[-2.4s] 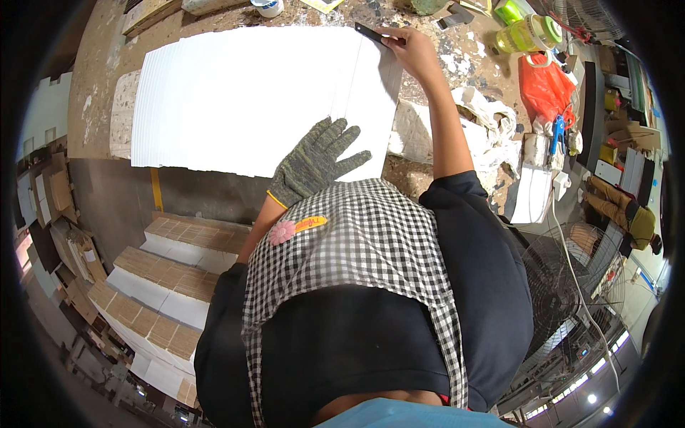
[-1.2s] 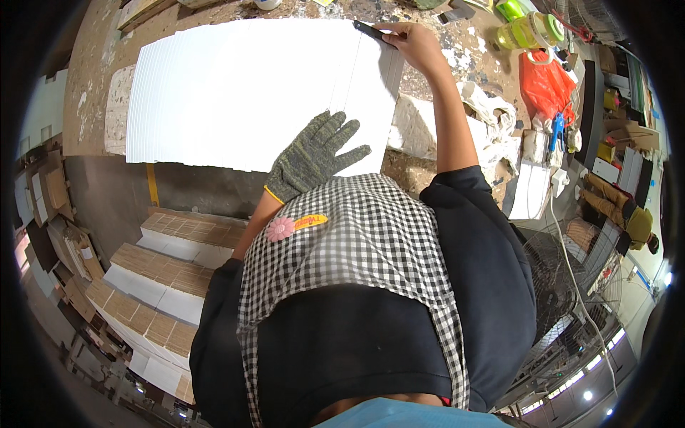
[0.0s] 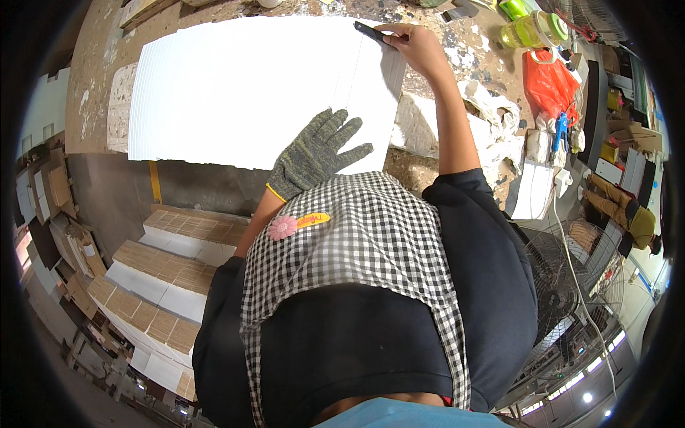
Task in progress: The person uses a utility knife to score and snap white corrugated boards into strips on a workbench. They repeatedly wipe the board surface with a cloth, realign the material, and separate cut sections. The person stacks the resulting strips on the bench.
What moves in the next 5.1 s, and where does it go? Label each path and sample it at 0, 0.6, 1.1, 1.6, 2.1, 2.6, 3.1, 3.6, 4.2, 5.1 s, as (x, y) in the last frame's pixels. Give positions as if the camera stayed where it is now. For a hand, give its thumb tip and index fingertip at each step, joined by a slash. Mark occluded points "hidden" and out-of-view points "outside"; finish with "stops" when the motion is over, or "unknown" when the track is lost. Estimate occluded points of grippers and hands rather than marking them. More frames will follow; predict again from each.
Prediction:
black utility knife: (372, 32) (376, 44) (371, 58) (372, 62) (367, 73) (363, 93) (376, 148) (383, 157) (384, 140) (378, 164)
right hand: (384, 40)/(377, 32) (391, 50)/(382, 42) (387, 58)/(379, 51) (384, 69)/(378, 62) (380, 82)/(374, 74) (376, 100)/(370, 92) (391, 154)/(382, 142) (398, 168)/(390, 155) (397, 152)/(390, 140) (395, 168)/(388, 157)

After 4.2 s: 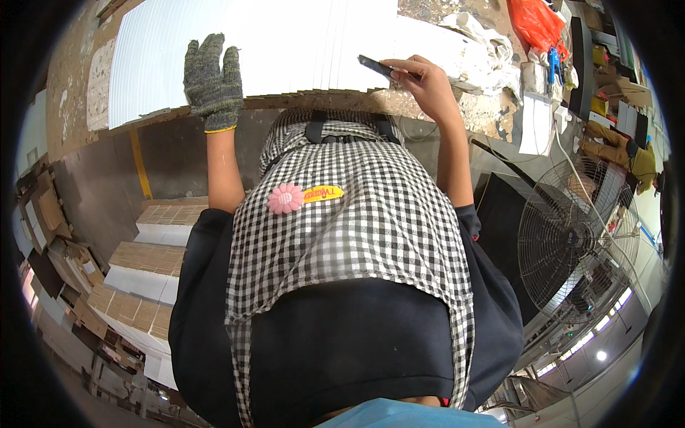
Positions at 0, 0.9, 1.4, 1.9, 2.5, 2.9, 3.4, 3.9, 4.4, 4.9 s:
black utility knife: (377, 66) (374, 92) (326, 58) (333, 64) (345, 57) (347, 65) (319, 65) (298, 79) (343, 57) (543, 87)
left hand: (234, 50)/(221, 37) (238, 46)/(226, 33) (234, 47)/(224, 34) (240, 43)/(231, 31) (255, 36)/(246, 23) (257, 40)/(249, 25) (180, 93)/(176, 79) (176, 125)/(169, 115) (195, 112)/(187, 98) (312, 90)/(311, 68)
right hand: (393, 78)/(383, 66) (393, 94)/(384, 84) (346, 62)/(337, 53) (350, 67)/(342, 58) (362, 63)/(355, 54) (365, 69)/(356, 61) (336, 67)/(326, 57) (318, 76)/(306, 68) (368, 61)/(366, 54) (539, 85)/(544, 85)

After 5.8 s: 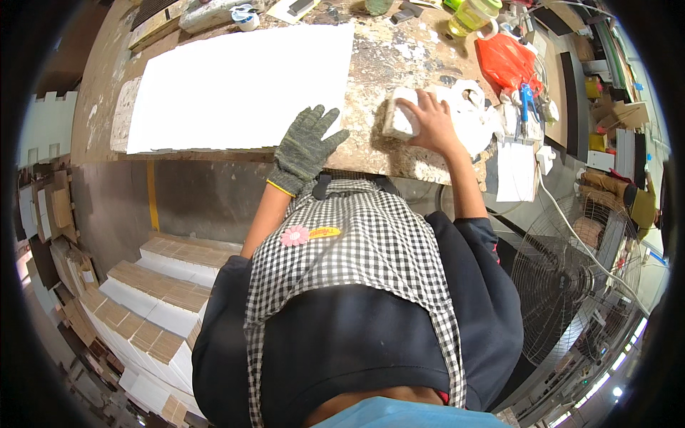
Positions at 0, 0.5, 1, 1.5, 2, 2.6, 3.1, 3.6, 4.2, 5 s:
paint-stained white block: (422, 116) (444, 122) (444, 122) (444, 122) (444, 122) (444, 122) (444, 122) (444, 122) (440, 121) (454, 121)
bunch of white boards: (332, 86) (333, 84) (361, 93) (410, 103) (383, 104) (377, 107) (364, 107) (362, 102) (382, 92) (398, 101)
left hand: (331, 147)/(346, 131) (328, 150)/(324, 122) (323, 142)/(324, 128) (319, 142)/(321, 130) (321, 139)/(321, 126) (323, 139)/(324, 123) (330, 131)/(325, 106) (351, 121)/(334, 84) (368, 139)/(371, 100) (392, 168)/(404, 129)
right hand: (410, 145)/(398, 101) (322, 90)/(359, 57) (375, 92)/(400, 66) (436, 119)/(414, 103) (422, 113)/(398, 100) (420, 117)/(405, 111) (394, 109)/(373, 103) (372, 121)/(365, 127) (436, 145)/(430, 99) (402, 150)/(413, 125)

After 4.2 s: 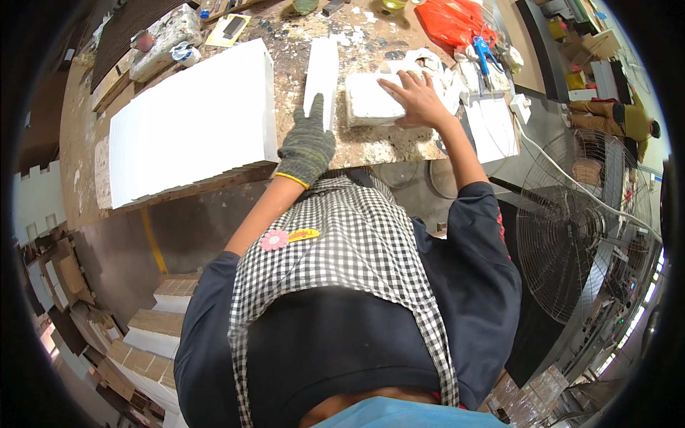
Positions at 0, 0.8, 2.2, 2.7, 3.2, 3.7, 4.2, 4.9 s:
paint-stained white block: (392, 98) (406, 94) stops
bunch of white boards: (321, 88) (340, 92) (345, 89) (340, 92) (348, 91) stops
bunch of white boards: (250, 101) (250, 101) (250, 101) (250, 101) (253, 101) (281, 102) (276, 102) (320, 99)
left hand: (326, 136)/(319, 98) (357, 158)/(358, 117) (255, 142)/(250, 119) (254, 142)/(247, 120) (241, 143)/(231, 115) (250, 158)/(255, 138) (271, 125)/(295, 102) (336, 125)/(343, 127)
right hand: (399, 124)/(379, 79) (359, 138)/(365, 111) (341, 103)/(342, 70) (342, 101)/(358, 73) (240, 130)/(258, 87) (286, 116)/(312, 82) (312, 117)/(295, 109) (313, 168)/(312, 173)

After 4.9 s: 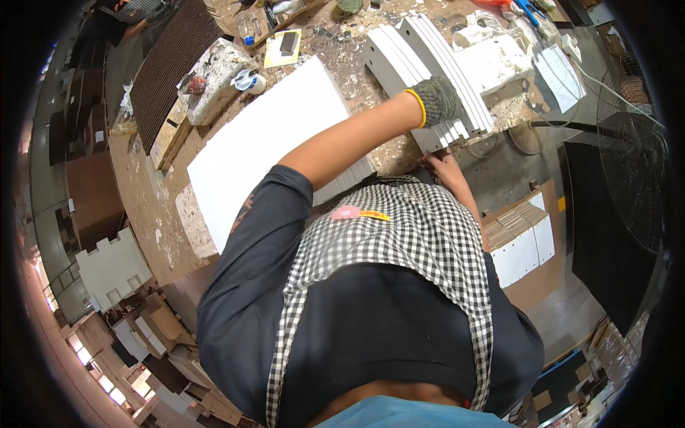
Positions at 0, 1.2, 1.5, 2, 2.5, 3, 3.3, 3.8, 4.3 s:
bunch of white boards: (327, 118) (360, 114) (359, 113) (346, 102) (377, 91) (387, 91) stops
bunch of white boards: hidden (298, 138) (298, 138) (298, 138) (298, 138) (301, 140) (317, 133) stops
left hand: (443, 108)/(448, 108) (334, 139)/(324, 123) (340, 119)/(307, 100) (358, 111)/(318, 90) (393, 101)/(382, 84) (300, 160)/(287, 145) (302, 162)/(290, 146) (299, 159)/(290, 146) (304, 132)/(308, 119)
right hand: (427, 155)/(425, 161) (360, 124)/(367, 78) (386, 108)/(380, 87) (380, 114)/(376, 96) (406, 104)/(400, 81) (307, 160)/(301, 107) (319, 156)/(330, 98) (321, 140)/(322, 96) (345, 119)/(341, 93)

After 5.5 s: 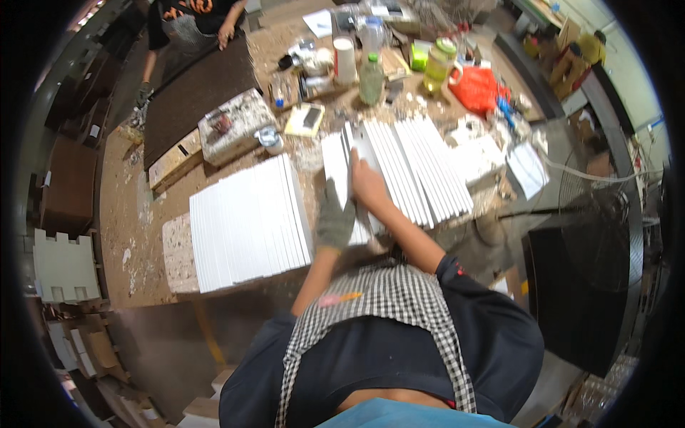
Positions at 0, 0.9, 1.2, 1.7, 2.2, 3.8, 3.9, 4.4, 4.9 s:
bunch of white boards: (346, 185) (348, 187) (368, 182) stops
bunch of white boards: (285, 210) (285, 210) (285, 210) (304, 208) (307, 205) (339, 193) stops
left hand: (350, 199)/(326, 178) (359, 209)/(335, 188) (319, 222)/(305, 204) (290, 240)/(275, 224) (294, 232)/(284, 211) (302, 245)/(286, 230) (290, 254)/(274, 240) (259, 263)/(251, 251) (264, 258)/(269, 250)
right hand: (356, 175)/(357, 152) (358, 167)/(361, 152) (308, 200)/(311, 173) (298, 225)/(314, 180) (328, 204)/(341, 174) (312, 221)/(308, 204) (300, 228)/(296, 208) (273, 251)/(279, 211) (287, 242)/(300, 207)

